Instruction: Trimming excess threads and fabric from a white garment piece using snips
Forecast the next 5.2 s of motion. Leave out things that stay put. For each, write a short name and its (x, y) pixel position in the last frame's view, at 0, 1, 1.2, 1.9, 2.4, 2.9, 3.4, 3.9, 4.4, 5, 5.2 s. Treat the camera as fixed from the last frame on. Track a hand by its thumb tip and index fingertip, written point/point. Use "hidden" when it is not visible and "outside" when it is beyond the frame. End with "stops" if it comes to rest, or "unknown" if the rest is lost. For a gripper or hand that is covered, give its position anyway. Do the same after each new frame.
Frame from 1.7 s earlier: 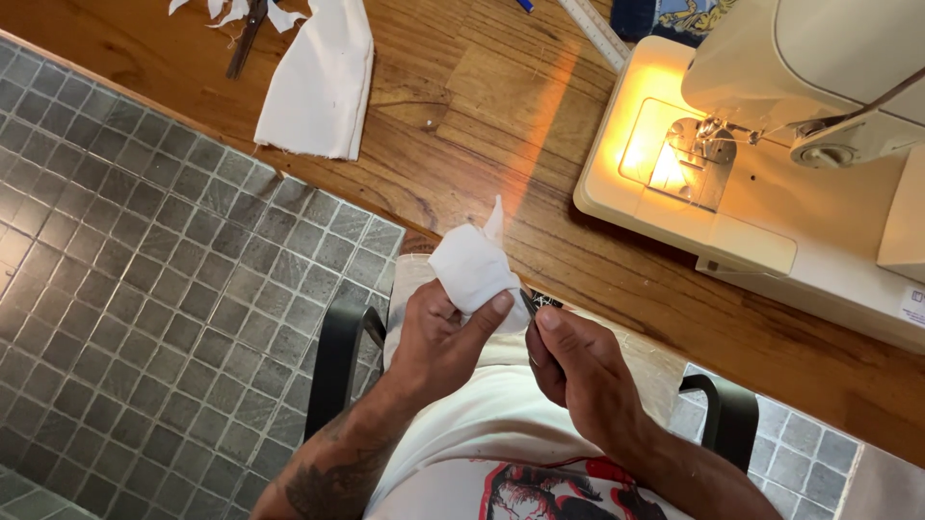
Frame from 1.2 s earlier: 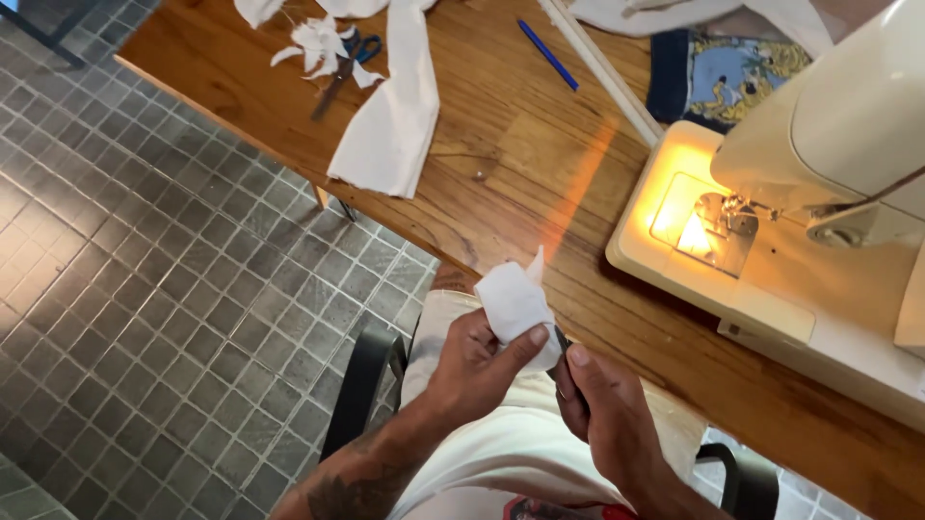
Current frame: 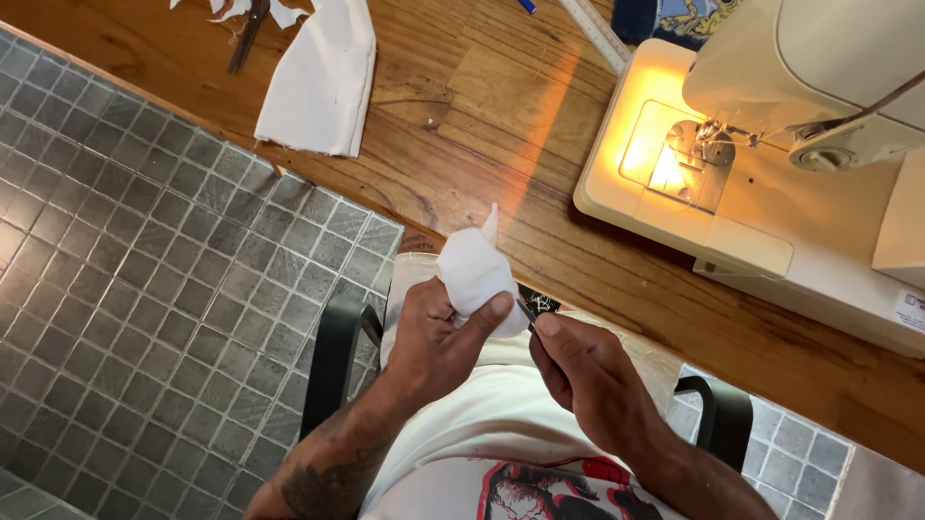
thread snips with dark blue handle: (532, 319) (536, 318) (537, 319) (539, 316) (534, 323) (538, 318) (540, 318) (544, 317) (550, 323) (544, 320) (557, 330)
left hand: (508, 298)/(507, 315) (508, 300)/(505, 320) (508, 299)/(504, 321) (506, 299)/(521, 309) (502, 299)/(507, 319) (502, 299)/(508, 316) (508, 302)/(510, 325) (514, 302)/(511, 325) (509, 303)/(519, 317) (508, 304)/(504, 327) (511, 307)/(528, 303)
right hand: (543, 315)/(557, 378) (549, 316)/(553, 374) (548, 315)/(558, 376) (549, 316)/(560, 377) (546, 318)/(559, 384) (549, 314)/(564, 375) (553, 317)/(552, 373) (555, 318)/(563, 378) (560, 321)/(568, 382) (557, 318)/(551, 373) (568, 317)/(559, 369)

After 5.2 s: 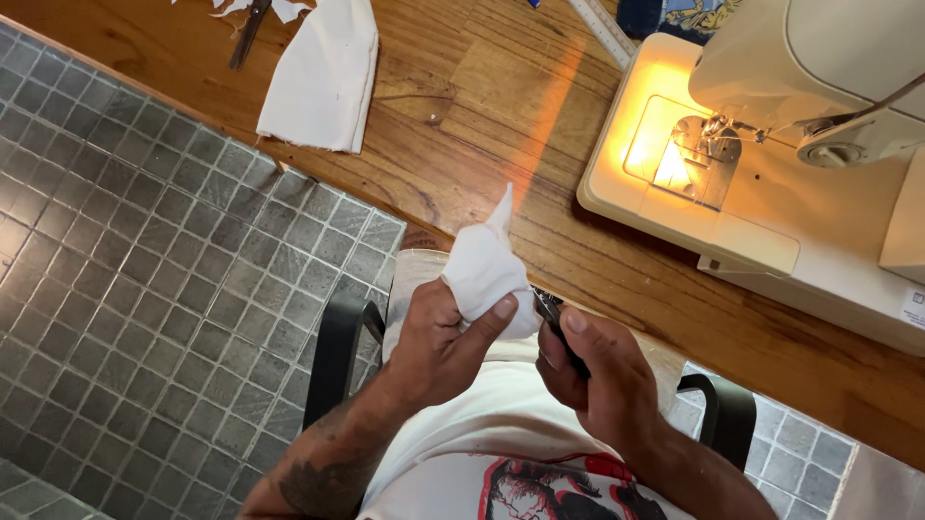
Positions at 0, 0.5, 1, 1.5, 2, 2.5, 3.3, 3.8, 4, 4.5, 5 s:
white fabric piece with pointed tip: (487, 269) (485, 269) (497, 283) (488, 278) (489, 277) (487, 276) (500, 268) (507, 287) (524, 292) (531, 320) (495, 291)
thread snips with dark blue handle: (558, 326) (546, 318) (561, 322) (542, 319) (554, 331) (537, 315) (584, 308) (594, 330) (609, 336) (606, 350) (562, 370)
left hand: (511, 303)/(529, 300) (513, 298)/(509, 317) (524, 310)/(518, 331) (515, 306)/(508, 324) (511, 310)/(517, 323) (514, 305)/(511, 322) (530, 337)/(509, 270) (529, 332)/(515, 291) (539, 325)/(527, 280) (559, 355)/(555, 341) (513, 330)/(525, 321)
right hand: (569, 314)/(560, 366) (557, 313)/(562, 373) (574, 311)/(563, 365) (556, 316)/(566, 380) (564, 317)/(555, 368) (549, 316)/(563, 373) (538, 317)/(537, 322) (557, 327)/(549, 333) (567, 333)/(558, 337) (582, 341)/(567, 352) (570, 379)/(558, 425)

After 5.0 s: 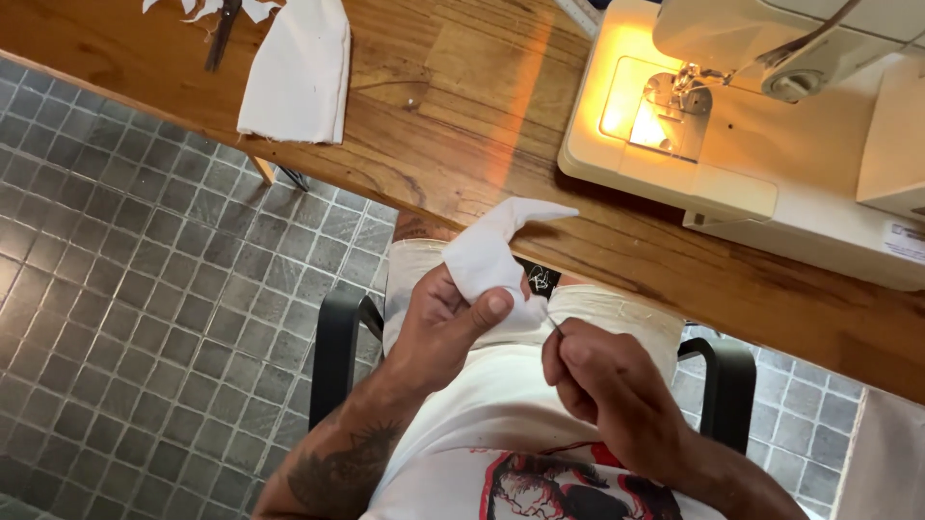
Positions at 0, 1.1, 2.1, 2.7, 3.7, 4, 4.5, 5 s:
thread snips with dark blue handle: (559, 332) (534, 320) (539, 317) (551, 330) (544, 321) (549, 329) (556, 324) (553, 322)
left hand: (507, 296)/(520, 289) (506, 307)/(514, 292) (516, 303)/(506, 295) (507, 304)/(506, 293) (510, 307)/(507, 297) (514, 308)/(508, 301) (517, 311)/(510, 308) (519, 312)/(498, 326)
right hand: (567, 339)/(561, 388) (545, 324)/(546, 384) (553, 323)/(552, 386) (561, 324)/(554, 384) (554, 315)/(545, 373) (560, 318)/(545, 374) stops

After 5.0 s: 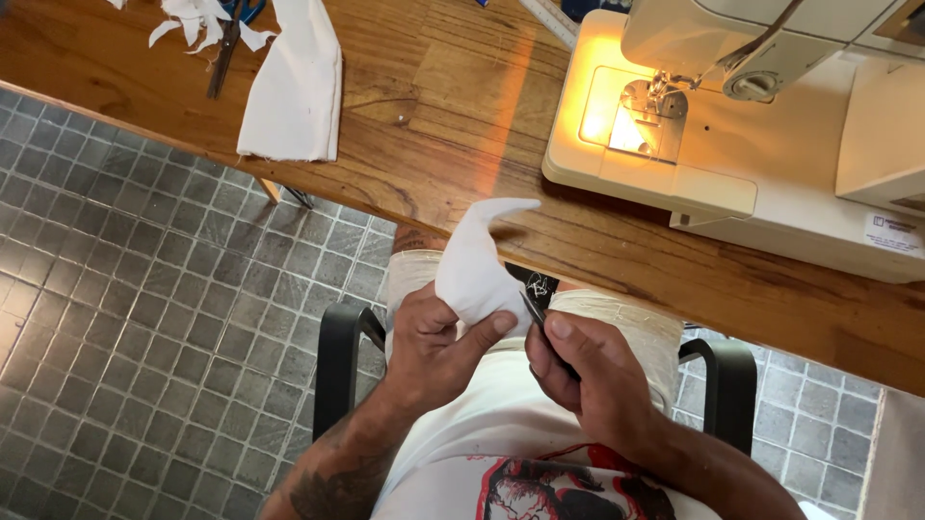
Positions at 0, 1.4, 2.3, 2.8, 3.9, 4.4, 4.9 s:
left hand: (508, 315)/(489, 329) (508, 309)/(491, 325) (505, 300)/(504, 294) (497, 300)/(503, 282) (507, 304)/(509, 297) (513, 308)/(515, 298) (504, 317)/(487, 308)
right hand: (551, 319)/(541, 376) (559, 312)/(539, 367) (543, 324)/(531, 376) (538, 329)/(532, 385) (533, 326)/(534, 382) (547, 327)/(535, 381) (559, 322)/(557, 385)

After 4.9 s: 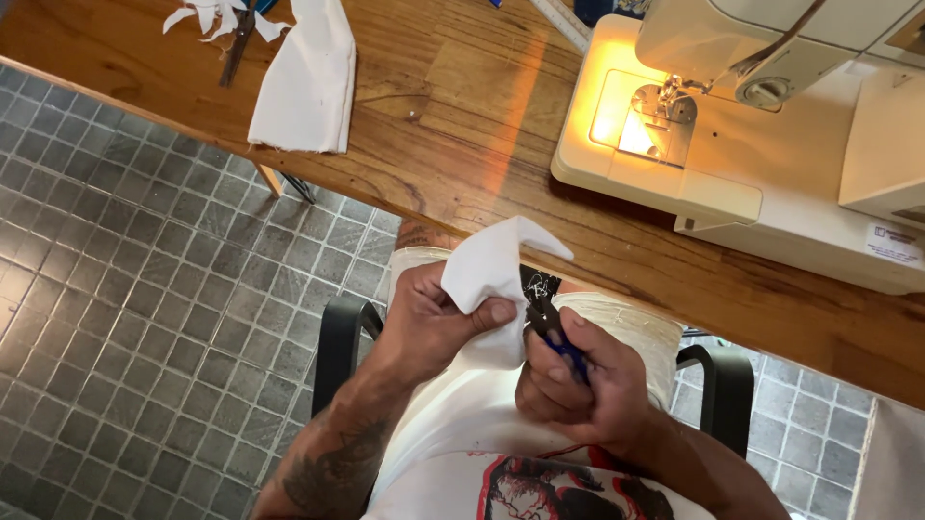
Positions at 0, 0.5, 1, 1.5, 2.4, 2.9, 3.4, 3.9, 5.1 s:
white fabric piece with pointed tip: (487, 270) (487, 265) (483, 263) (487, 264) (486, 266) (482, 261) (486, 264) (493, 258) (470, 262)
thread snips with dark blue handle: (554, 332) (537, 312) (533, 309) (533, 308) (545, 311) (538, 316) (549, 323) (549, 325) (519, 315)
left hand: (510, 311)/(494, 302) (515, 296)/(503, 294) (511, 296)/(510, 286) (511, 295)/(500, 295) (508, 294)/(508, 288) (504, 285)/(511, 277) (511, 297)/(505, 283) (510, 304)/(506, 294) (501, 305)/(518, 280)
right hand: (567, 316)/(562, 379) (552, 319)/(538, 372) (548, 313)/(536, 370) (547, 315)/(533, 370) (564, 319)/(553, 380) (549, 312)/(545, 375) (560, 304)/(536, 355) (561, 317)/(539, 368) (530, 316)/(534, 374)

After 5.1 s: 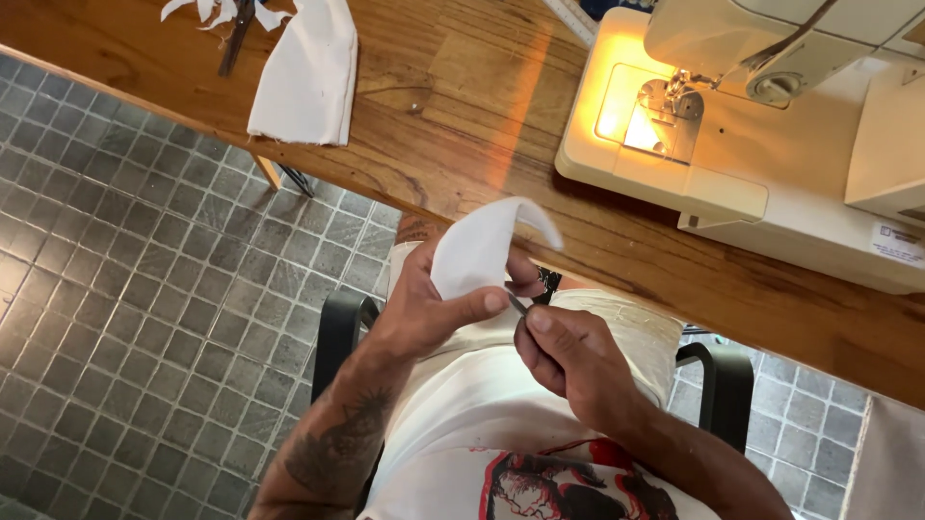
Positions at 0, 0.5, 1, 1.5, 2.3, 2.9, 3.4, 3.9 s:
thread snips with dark blue handle: (523, 311) (524, 310) (519, 303) (541, 321) (531, 307) (529, 302) (529, 303) (546, 316)
left hand: (508, 300)/(524, 274) (502, 291)/(472, 252) (500, 288)/(471, 256) (509, 299)/(487, 259) (512, 295)/(483, 262) (511, 287)/(485, 257) (512, 291)/(492, 249) (512, 293)/(478, 262)
right hand: (535, 311)/(538, 370) (536, 314)/(534, 371) (529, 309)/(533, 368) (553, 315)/(542, 375) (541, 313)/(554, 378) (541, 308)/(539, 369) (545, 308)/(533, 363) (559, 309)/(542, 362)

